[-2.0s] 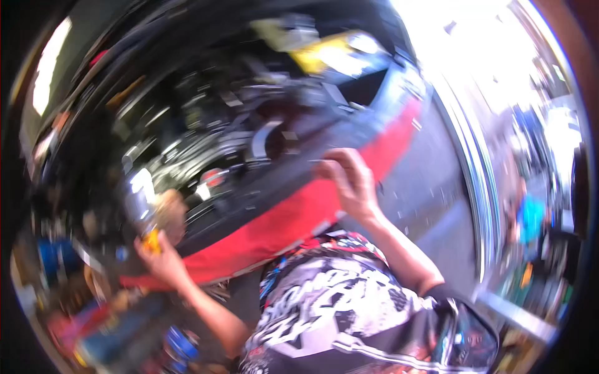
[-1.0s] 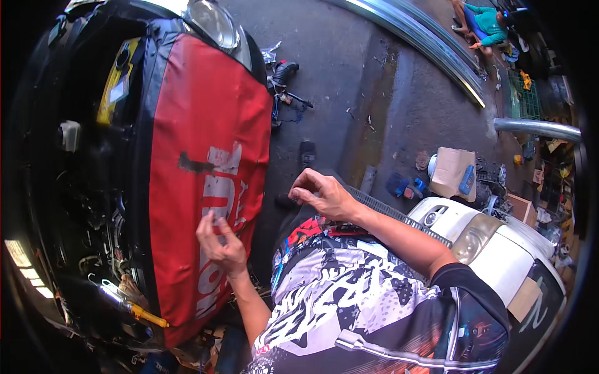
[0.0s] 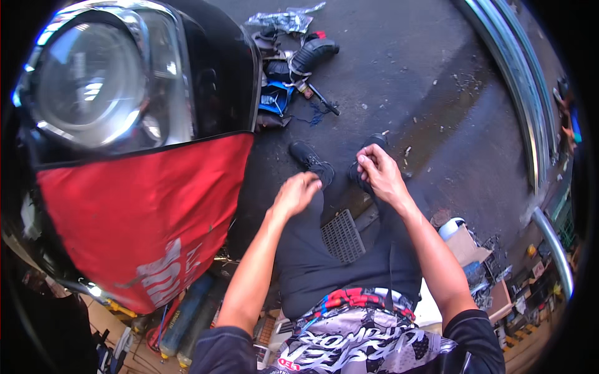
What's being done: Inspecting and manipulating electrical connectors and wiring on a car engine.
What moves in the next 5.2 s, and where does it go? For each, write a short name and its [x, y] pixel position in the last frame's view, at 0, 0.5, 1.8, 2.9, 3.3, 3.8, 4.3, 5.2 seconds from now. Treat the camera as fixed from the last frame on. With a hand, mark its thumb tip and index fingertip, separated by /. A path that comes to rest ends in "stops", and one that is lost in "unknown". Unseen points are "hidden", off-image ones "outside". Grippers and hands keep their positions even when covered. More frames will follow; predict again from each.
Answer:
small black connector cap: hidden hidden hidden [310, 241] outside [179, 373] [145, 341] [90, 277]
small silver metal fitting: [359, 157] hidden hidden [317, 229] [245, 371] [180, 364] [146, 333] [93, 283]
left hand: [318, 183]/[315, 177] [271, 108]/[270, 106] [270, 108]/[269, 108] [311, 248]/[306, 235] outside outside/[176, 373] [149, 342]/[145, 342] [91, 280]/[90, 277]
right hand: [360, 154]/[359, 157] [319, 149]/[318, 145] [324, 119]/[325, 118] [320, 237]/[315, 238] outside/[240, 367] [181, 369]/[188, 363] [147, 338]/[152, 333] [93, 285]/[92, 283]

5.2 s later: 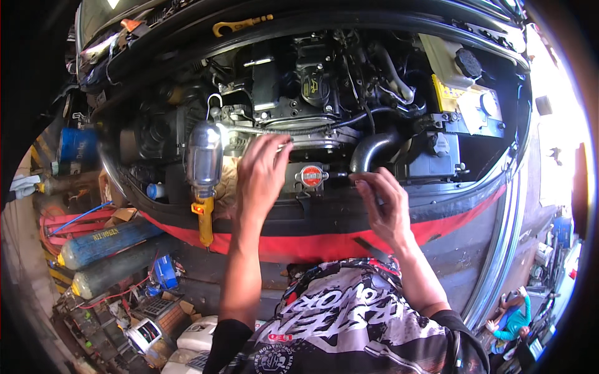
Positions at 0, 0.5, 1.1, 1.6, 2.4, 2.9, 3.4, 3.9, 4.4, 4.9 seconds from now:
small black connector cap: [290, 139] hidden hidden hidden [290, 114] [290, 114] [290, 113] [286, 166] [291, 173] [290, 173]
small silver metal fitting: [353, 178] [369, 175] [369, 176] [368, 176] [367, 176] [367, 176] [367, 175] [372, 176] [379, 177] [382, 183]
left hand: [291, 146]/[287, 139] [287, 116]/[288, 110] [287, 116]/[288, 111] [286, 119]/[289, 111] [289, 118]/[289, 107] [289, 117]/[287, 112] [287, 115]/[283, 108] [286, 170]/[277, 162] [291, 181]/[284, 169] [288, 181]/[283, 169]
right hand: [361, 184]/[356, 176] [374, 182]/[374, 167] [372, 182]/[373, 167] [372, 184]/[373, 168] [371, 185]/[372, 168] [371, 185]/[372, 168] [371, 184]/[372, 168] [377, 180]/[375, 167] [388, 173]/[384, 160] [388, 175]/[383, 162]

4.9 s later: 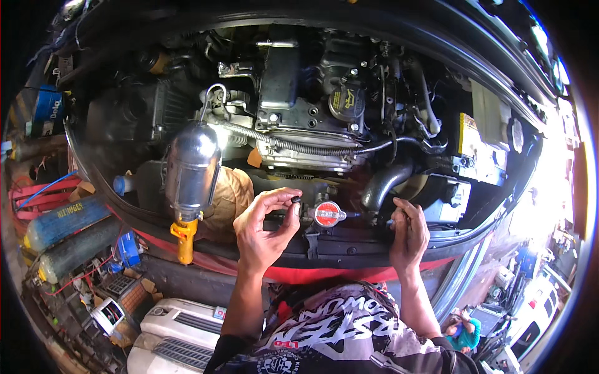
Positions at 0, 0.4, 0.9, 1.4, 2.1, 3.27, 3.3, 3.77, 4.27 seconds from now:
small black connector cap: [296, 199] [308, 252] [344, 272] [345, 274] [348, 276] [348, 277] [349, 276] [344, 265] [337, 223]
small silver metal fitting: [391, 222] [377, 239] [353, 275] [350, 276] [353, 274] [352, 274] [353, 272] [348, 259] [340, 221]
left hand: [292, 207]/[288, 194] [305, 258]/[306, 247] [339, 279]/[340, 267] [340, 278]/[338, 269] [344, 282]/[349, 272] [343, 281]/[345, 277] [344, 281]/[345, 277] [341, 271]/[343, 264] [331, 233]/[332, 221]
right hand: [399, 214]/[397, 201] [383, 244]/[378, 231] [359, 281]/[354, 269] [353, 281]/[354, 272] [360, 278]/[349, 273] [356, 278]/[348, 271] [357, 276]/[349, 269] [352, 263]/[348, 255] [340, 232]/[339, 218]

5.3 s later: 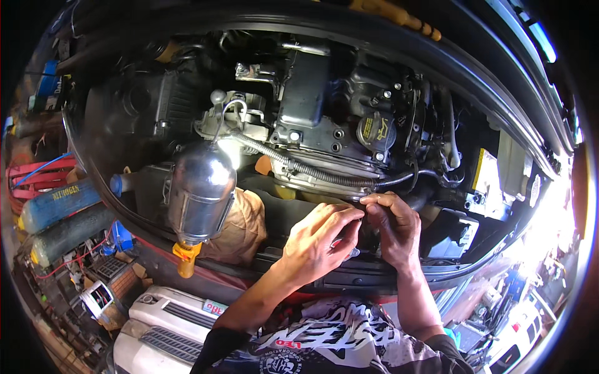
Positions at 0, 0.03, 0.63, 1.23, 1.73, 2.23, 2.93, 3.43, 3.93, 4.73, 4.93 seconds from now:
small black connector cap: [361, 217] [362, 216] [363, 217] hidden hidden [299, 212] [304, 208] [302, 220] [296, 229] [303, 237] [299, 241]
small silver metal fitting: [362, 202] [362, 201] [360, 202] [346, 217] [346, 215] [346, 211] [348, 208] [381, 205] [549, 150] hidden hidden
left hand: [353, 227]/[360, 211] [354, 227]/[361, 212] [352, 229]/[363, 209] [232, 243]/[232, 228] [277, 228]/[271, 212] [304, 216]/[290, 199] [303, 214]/[300, 205] [302, 226]/[297, 215] [297, 236]/[292, 227] [303, 242]/[297, 235] [305, 245]/[297, 236]
right hand: [368, 208]/[364, 200] [367, 208]/[363, 200] [364, 213]/[362, 201] [348, 230]/[352, 217] [353, 223]/[354, 212] [354, 217]/[354, 209] [356, 213]/[353, 206] [391, 220]/[387, 208] [554, 171]/[561, 140] outside outside

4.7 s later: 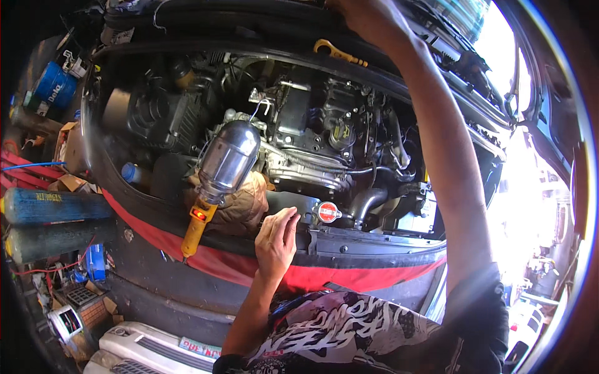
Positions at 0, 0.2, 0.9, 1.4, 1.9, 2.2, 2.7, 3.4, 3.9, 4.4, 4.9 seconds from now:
work lamp with yellow handle and metal shade: [218, 182] [218, 182] [218, 182] [218, 182] [210, 189] [229, 171] [284, 104] [277, 116] [278, 120] [295, 122] [306, 128]
small black connector cap: [297, 212] [293, 216] [290, 215] [292, 210] [360, 140] [368, 134] [370, 138] [359, 143] [358, 148] [343, 156] [334, 162]
left hand: [296, 218]/[292, 208] [298, 221]/[292, 210] [293, 221]/[290, 208] [292, 215]/[276, 187] [210, 219]/[179, 202] [220, 208]/[196, 187] [272, 130]/[260, 104] [267, 138]/[257, 111] [269, 140]/[258, 113] [275, 146]/[271, 115] [282, 150]/[284, 119]
right hand: [346, 16]/[337, 13] [349, 17]/[338, 12] [360, 14]/[354, 11] [307, 221]/[297, 202] [363, 144]/[360, 138] [369, 137]/[367, 131] [369, 143]/[371, 136] [364, 149]/[362, 137] [361, 155]/[361, 145] [346, 162]/[346, 150] [337, 168]/[335, 158]

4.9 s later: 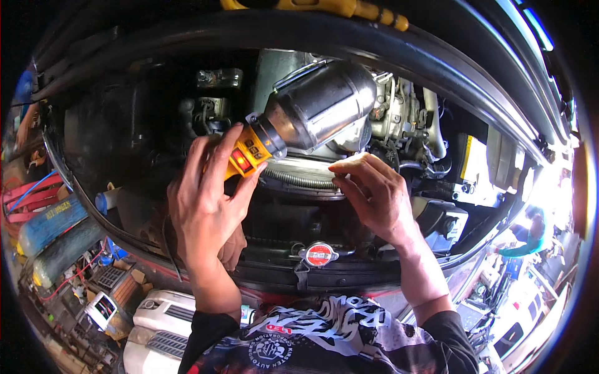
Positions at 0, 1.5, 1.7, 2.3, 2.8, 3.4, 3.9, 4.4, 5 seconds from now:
work lamp with yellow handle and metal shade: [285, 124] [265, 138] [264, 135] [266, 129] [246, 122] [133, 207] [131, 209] [133, 215] [130, 263]
small black connector cap: [335, 173] [347, 159] [346, 163] [345, 163] [343, 163] [403, 107] [480, 155] hidden hidden
left hand: [251, 166]/[240, 125] [227, 179]/[203, 141] [227, 180]/[198, 141] [228, 173]/[206, 136] [219, 166]/[195, 131] [153, 238]/[125, 235] [151, 237]/[135, 230] [139, 255]/[131, 244] [224, 157]/[210, 131]
right hand: [339, 180]/[337, 167] [350, 169]/[348, 156] [350, 171]/[346, 156] [349, 173]/[346, 155] [347, 169]/[346, 155] [399, 111]/[394, 109] [481, 163]/[475, 145] unknown

